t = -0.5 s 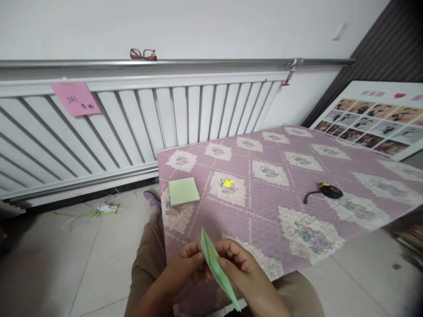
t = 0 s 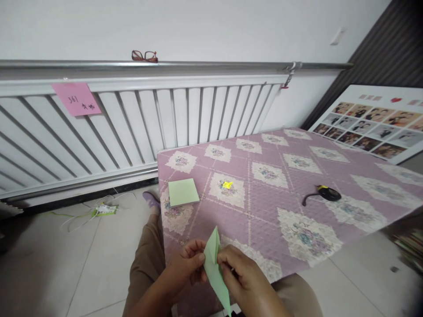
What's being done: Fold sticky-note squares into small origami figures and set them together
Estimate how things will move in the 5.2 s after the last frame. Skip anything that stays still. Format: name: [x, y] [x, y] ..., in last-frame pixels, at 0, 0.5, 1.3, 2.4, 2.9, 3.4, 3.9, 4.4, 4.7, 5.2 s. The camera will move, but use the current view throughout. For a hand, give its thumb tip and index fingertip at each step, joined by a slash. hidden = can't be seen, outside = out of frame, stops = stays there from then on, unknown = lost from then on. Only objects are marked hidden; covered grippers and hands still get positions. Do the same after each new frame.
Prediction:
light green folded sticky note: [215, 269] [213, 271] [219, 281] [226, 278] [225, 269] [224, 263] [225, 257] [224, 259] [224, 260] [228, 267]
left hand: [206, 254]/[209, 250] [212, 260]/[211, 247] [209, 272]/[233, 267] [213, 278]/[217, 281] [208, 273]/[209, 276] [208, 263]/[206, 260] [222, 264]/[222, 249] [225, 266]/[228, 267] [226, 270]/[228, 266] [232, 280]/[234, 275]
right hand: [221, 264]/[216, 274] [218, 278]/[206, 283] [223, 281]/[221, 291] [230, 290]/[229, 298] [240, 282]/[243, 294] [234, 265]/[237, 278] [234, 257]/[240, 274] [233, 260]/[242, 278] [235, 259]/[236, 270] [233, 259]/[231, 243]

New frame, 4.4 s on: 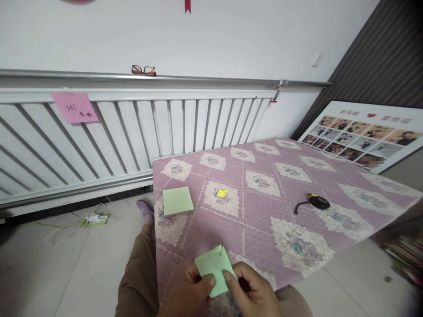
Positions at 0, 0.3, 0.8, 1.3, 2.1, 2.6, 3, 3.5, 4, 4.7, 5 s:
light green folded sticky note: [215, 269] [216, 271] [219, 278] [224, 273] [212, 276] [203, 272] [202, 269] [202, 265] stops
left hand: [216, 277]/[220, 278] [216, 281]/[220, 277] [223, 292]/[225, 287] unknown
right hand: [224, 271]/[233, 290] [226, 269]/[227, 282] [224, 269]/[222, 253] [229, 256]/[230, 270] [214, 256]/[215, 267] [211, 267]/[210, 265] [212, 267]/[209, 260] [212, 268]/[209, 268] [201, 308]/[197, 271] [197, 302]/[200, 264] [195, 306]/[193, 267]

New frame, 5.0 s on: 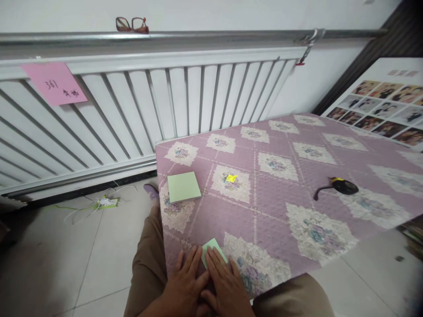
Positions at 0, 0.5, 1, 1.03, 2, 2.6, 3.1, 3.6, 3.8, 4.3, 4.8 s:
left hand: [204, 302]/[212, 264] [203, 272]/[206, 255] [202, 266]/[204, 257] [202, 265]/[204, 257] [205, 268]/[204, 263] [204, 265]/[204, 240] [204, 265]/[205, 242] [204, 266]/[204, 249] [204, 266]/[203, 251] [204, 267]/[206, 246] [201, 252]/[204, 252]
right hand: [205, 290]/[203, 254] [218, 275]/[209, 260] [212, 270]/[208, 264] [212, 270]/[208, 264] [215, 270]/[209, 267] [216, 262]/[219, 243] [217, 261]/[217, 245] [218, 262]/[218, 248] [218, 262]/[217, 251] [220, 261]/[217, 259] [220, 260]/[218, 259]

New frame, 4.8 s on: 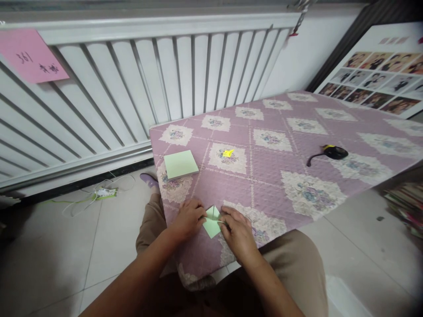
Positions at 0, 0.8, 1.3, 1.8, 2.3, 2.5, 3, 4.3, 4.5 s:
left hand: [203, 218]/[206, 217] [202, 220]/[203, 222] [202, 223]/[203, 223] [203, 233]/[211, 226] [204, 238]/[212, 228] [202, 240]/[211, 231] [203, 244]/[214, 231] stops
right hand: [222, 223]/[219, 222] [222, 223]/[221, 226] [225, 227]/[218, 225] [230, 233]/[219, 224] [222, 237]/[214, 229] [223, 236]/[216, 230] [221, 222]/[221, 229] [221, 221]/[220, 223] [222, 222]/[219, 223]

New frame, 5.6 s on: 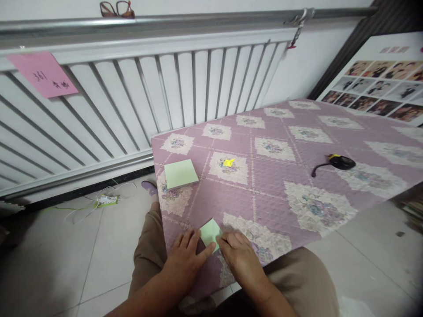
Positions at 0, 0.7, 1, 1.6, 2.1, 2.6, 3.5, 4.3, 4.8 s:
light green folded sticky note: [211, 234] [211, 234] [212, 234] [210, 233] [210, 236] [211, 238] [213, 238] [209, 243] [209, 241]
left hand: [198, 258]/[212, 244] [201, 262]/[212, 247] [200, 263]/[212, 248] [200, 261]/[212, 248] [195, 251]/[207, 242] [204, 239]/[205, 229] [200, 235]/[203, 236] [197, 250]/[200, 253] [199, 244]/[198, 249]
right hand: [221, 244]/[216, 240] [222, 250]/[215, 241] [222, 252]/[215, 244] [219, 248]/[212, 242] [220, 239]/[219, 227] [220, 239]/[222, 236] [222, 237]/[217, 238] [219, 252]/[216, 252] [218, 244]/[220, 250]

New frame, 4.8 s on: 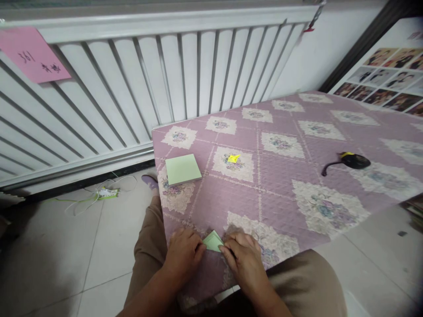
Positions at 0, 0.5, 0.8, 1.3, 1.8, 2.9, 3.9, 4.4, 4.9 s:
left hand: [202, 244]/[200, 249] [204, 241]/[199, 246] [204, 241]/[199, 243] [204, 242]/[198, 243] [206, 247]/[208, 246] [192, 256]/[199, 249] [201, 248]/[200, 244] [202, 238]/[201, 239] [204, 240]/[208, 240]
right hand: [222, 245]/[224, 251] [222, 243]/[228, 252] [221, 242]/[229, 253] [221, 243]/[228, 252] [222, 243]/[226, 247] [219, 261]/[212, 250] [219, 249]/[213, 246] [216, 238]/[215, 245] [218, 234]/[218, 243]

